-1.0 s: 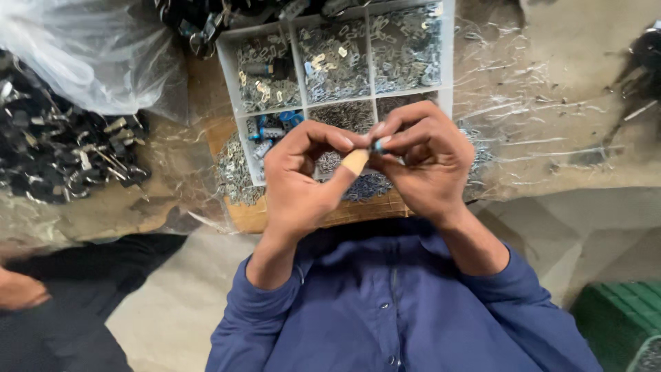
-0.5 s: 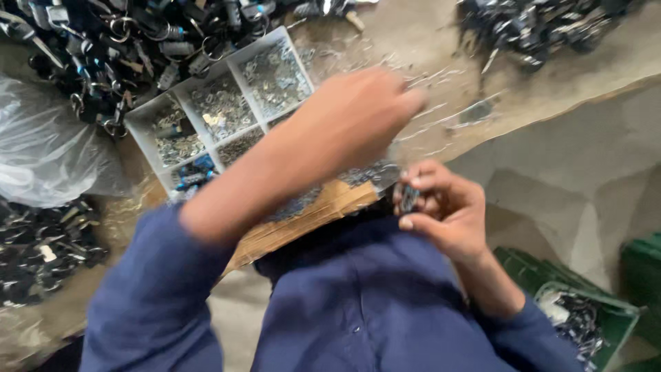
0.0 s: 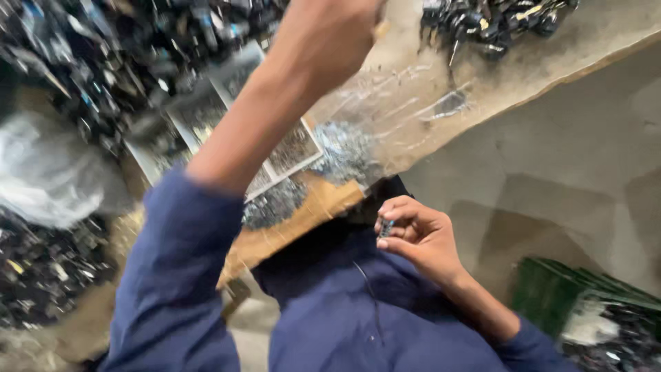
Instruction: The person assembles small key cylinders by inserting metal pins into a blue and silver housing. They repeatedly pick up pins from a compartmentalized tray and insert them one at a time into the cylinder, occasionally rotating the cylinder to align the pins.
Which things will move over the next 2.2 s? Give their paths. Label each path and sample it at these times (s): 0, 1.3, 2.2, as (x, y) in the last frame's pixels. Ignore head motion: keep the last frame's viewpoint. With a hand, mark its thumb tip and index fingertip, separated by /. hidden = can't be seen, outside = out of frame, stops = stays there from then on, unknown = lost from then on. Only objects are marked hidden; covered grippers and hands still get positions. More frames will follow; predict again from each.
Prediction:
blue and silver key cylinder: (385, 228) (419, 162) (324, 257)
left hand: (346, 28)/(356, 14) (314, 244)/(311, 228) (255, 261)/(218, 246)
right hand: (381, 244)/(387, 219) (412, 182)/(429, 150) (329, 272)/(319, 247)

